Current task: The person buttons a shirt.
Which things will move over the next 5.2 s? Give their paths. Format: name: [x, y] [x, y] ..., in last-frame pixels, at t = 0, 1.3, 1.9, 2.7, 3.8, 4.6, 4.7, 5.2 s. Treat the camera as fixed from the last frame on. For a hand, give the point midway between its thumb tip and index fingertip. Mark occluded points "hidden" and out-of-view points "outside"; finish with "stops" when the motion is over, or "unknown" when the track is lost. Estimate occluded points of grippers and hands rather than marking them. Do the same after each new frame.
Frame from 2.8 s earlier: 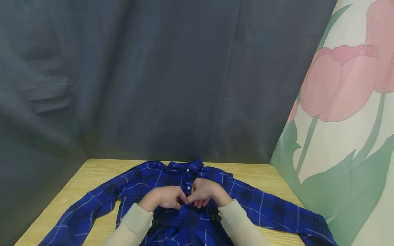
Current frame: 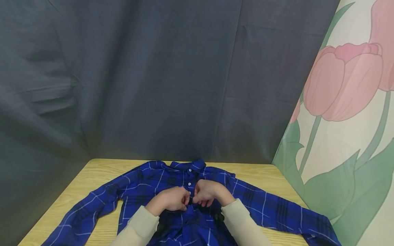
left hand: [190, 209] [188, 185] [189, 187] [190, 186] [189, 184] stops
right hand: [200, 203] [194, 190] [194, 190] [192, 187] [190, 184] [189, 183] stops

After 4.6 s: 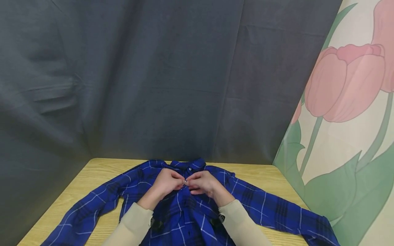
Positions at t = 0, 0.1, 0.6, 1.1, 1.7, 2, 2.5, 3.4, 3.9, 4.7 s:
right hand: [190, 183] [190, 182] [191, 181] [192, 178] [192, 181] [192, 181] [190, 181] [197, 189] [200, 190] [193, 182]

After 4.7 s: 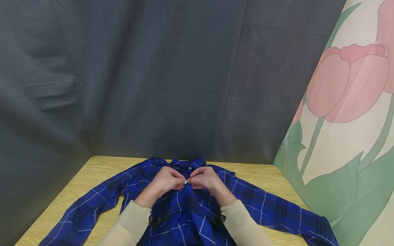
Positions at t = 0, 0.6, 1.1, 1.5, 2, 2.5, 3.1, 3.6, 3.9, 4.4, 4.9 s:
right hand: [193, 181] [192, 180] [192, 178] [191, 179] [192, 181] [192, 180] [190, 183] [195, 191] [198, 185] [197, 182] [193, 181]

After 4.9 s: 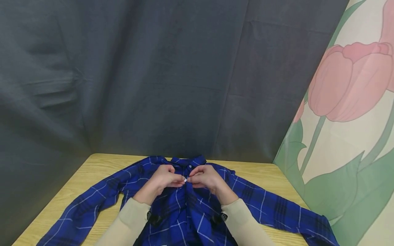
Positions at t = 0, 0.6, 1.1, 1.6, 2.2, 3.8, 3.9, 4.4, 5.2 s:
left hand: [184, 176] [182, 175] [184, 176] [190, 180] [188, 183] [147, 205] [146, 202] [137, 198] [136, 190]
right hand: [193, 179] [191, 175] [192, 177] [192, 178] [193, 178] [227, 213] [228, 214] [226, 214] [236, 210]

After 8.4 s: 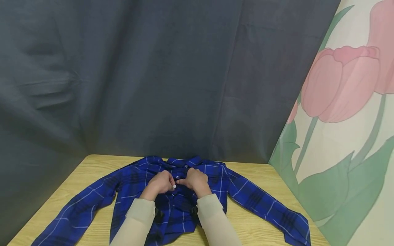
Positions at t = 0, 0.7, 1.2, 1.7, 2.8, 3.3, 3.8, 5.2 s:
left hand: [177, 189] [182, 177] [181, 171] [182, 171] stops
right hand: [188, 182] [187, 176] [188, 172] [185, 173] [184, 173] [184, 172] [184, 170] [185, 168]

